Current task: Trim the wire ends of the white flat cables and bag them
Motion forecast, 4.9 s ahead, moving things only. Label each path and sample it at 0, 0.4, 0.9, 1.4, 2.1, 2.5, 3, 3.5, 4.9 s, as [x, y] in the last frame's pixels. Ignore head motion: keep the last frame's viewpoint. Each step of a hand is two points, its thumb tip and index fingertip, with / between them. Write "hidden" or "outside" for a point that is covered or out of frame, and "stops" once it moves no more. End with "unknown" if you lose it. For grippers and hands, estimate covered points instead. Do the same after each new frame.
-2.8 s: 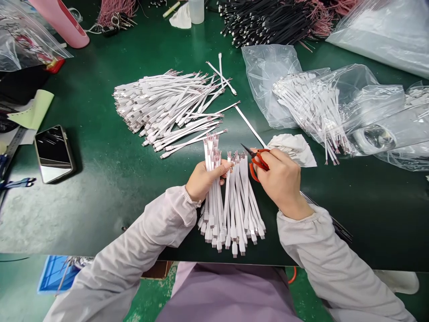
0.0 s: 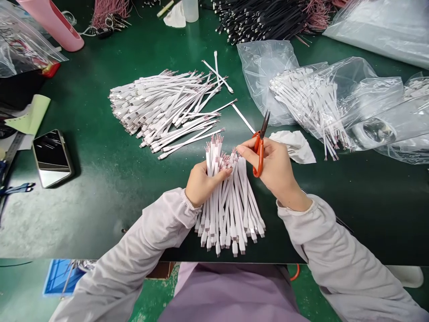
orange-handled scissors: [260, 146] [265, 148] [249, 163] [243, 157] [245, 155] [247, 165] [248, 162] [253, 155] [240, 172]
left hand: [233, 170]/[225, 174] [231, 175]/[228, 175] [227, 164]/[222, 164] [223, 160]/[220, 166] [224, 159]/[220, 167] [228, 164]/[220, 168] [228, 163]/[224, 168] [226, 160]/[220, 170] [223, 156]/[219, 167]
right hand: [237, 148]/[240, 154] [249, 148]/[253, 154] [240, 157]/[237, 159] [249, 151]/[241, 149] [248, 149]/[241, 150] [235, 160]/[227, 155] [236, 158]/[227, 148] [235, 159]/[231, 156] [225, 180]/[231, 187]

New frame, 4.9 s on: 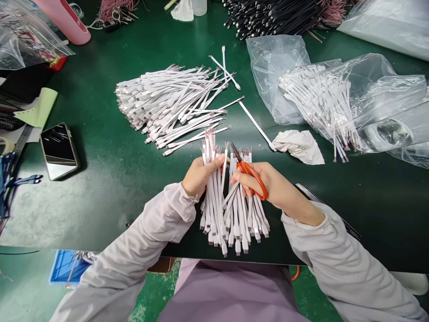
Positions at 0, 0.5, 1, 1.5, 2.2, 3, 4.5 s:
orange-handled scissors: [246, 171] [246, 172] [245, 171] [257, 154] [249, 164] [257, 153] [262, 147]
bundle of white flat cables: [227, 199] [226, 200] [227, 200] [230, 202] [234, 200] [235, 200] [238, 199]
left hand: [230, 154]/[224, 165] [229, 154]/[223, 165] [229, 154]/[224, 165] [236, 173]/[231, 172] [234, 173]/[233, 167] [243, 174]/[234, 170] [239, 167]/[239, 167]
right hand: [230, 178]/[236, 186] [232, 178]/[238, 191] [229, 178]/[237, 189] [239, 156]/[243, 162] [235, 165]/[232, 163] [236, 158]/[239, 161] [241, 150]/[241, 154]

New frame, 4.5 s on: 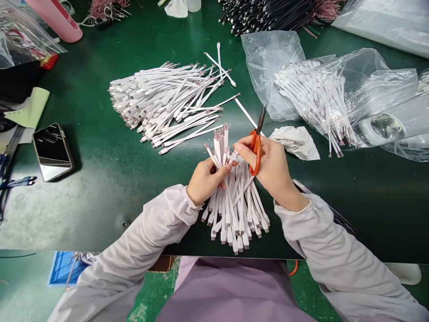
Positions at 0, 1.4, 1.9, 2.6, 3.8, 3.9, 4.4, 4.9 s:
orange-handled scissors: [257, 143] [261, 156] [257, 150] [264, 147] [235, 172] [234, 169] [250, 155] [254, 154]
bundle of white flat cables: [235, 196] [233, 195] [234, 195] [234, 196] [236, 206] stops
left hand: [235, 164]/[235, 165] [237, 166]/[227, 165] [234, 163]/[231, 162] [238, 166]/[231, 168] [226, 155]/[219, 161] [226, 154]/[219, 160] [233, 162]/[222, 166] [232, 166]/[222, 170]
right hand: [237, 146]/[236, 151] [248, 150]/[242, 142] [242, 148]/[246, 153] [258, 141]/[246, 134] [225, 170]/[238, 176] [226, 168]/[239, 174] [242, 149]/[239, 153] [247, 150]/[238, 139]

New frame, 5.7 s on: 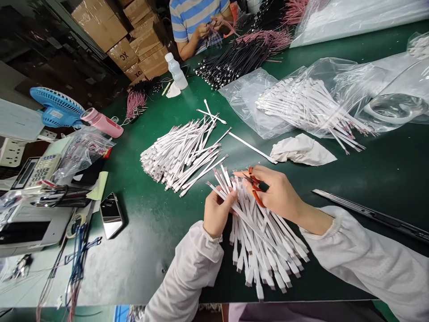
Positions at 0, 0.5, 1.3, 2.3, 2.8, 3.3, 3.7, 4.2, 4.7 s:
orange-handled scissors: [254, 184] [248, 189] [257, 180] [253, 192] [256, 191] [256, 174] [261, 173] stops
right hand: [247, 183]/[233, 175] [252, 187]/[230, 176] [239, 181]/[239, 185] [246, 189]/[239, 194] [249, 187]/[239, 187] [246, 174]/[233, 165] [248, 173]/[237, 168] stops

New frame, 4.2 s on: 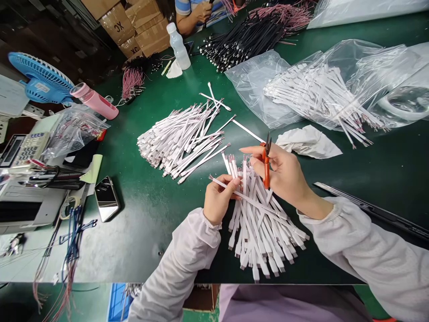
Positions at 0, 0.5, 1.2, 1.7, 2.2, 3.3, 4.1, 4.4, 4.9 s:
orange-handled scissors: [266, 161] [265, 164] [264, 166] [266, 165] [256, 169] [264, 164] [257, 168] [258, 163] [257, 164]
left hand: [243, 178]/[239, 183] [244, 179]/[241, 184] [245, 180]/[241, 186] [243, 178]/[240, 182] [234, 174]/[228, 179] [250, 188]/[235, 192] [239, 177]/[236, 181] stops
right hand: [252, 160]/[241, 153] [253, 161]/[241, 156] [254, 162]/[241, 157] [255, 159]/[244, 156] [244, 167]/[247, 171] [247, 164]/[242, 160] [256, 166]/[242, 157] [263, 161]/[258, 164] [260, 160]/[252, 161]

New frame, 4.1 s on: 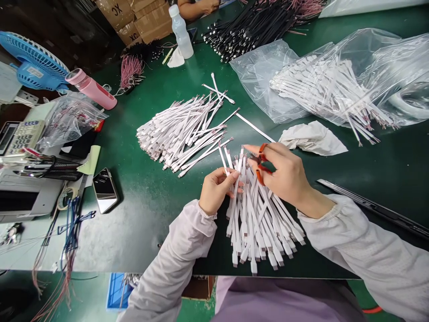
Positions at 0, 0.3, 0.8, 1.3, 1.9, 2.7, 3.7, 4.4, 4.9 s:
orange-handled scissors: [260, 163] [261, 158] [259, 159] [264, 157] [279, 153] [259, 173] [258, 167] [265, 163] [248, 181]
left hand: [242, 171]/[238, 176] [239, 170]/[234, 176] [240, 170]/[235, 177] [240, 173]/[239, 177] [247, 179]/[240, 180] [245, 176]/[235, 179] [248, 178]/[237, 182] [239, 178]/[236, 167] [239, 181]/[235, 161]
right hand: [259, 161]/[245, 151] [266, 157]/[260, 159] [263, 156]/[254, 157] [261, 153]/[254, 152] [259, 154]/[254, 139] [252, 168]/[239, 164] [247, 167]/[249, 173] [256, 160]/[262, 170] [248, 177]/[239, 181]

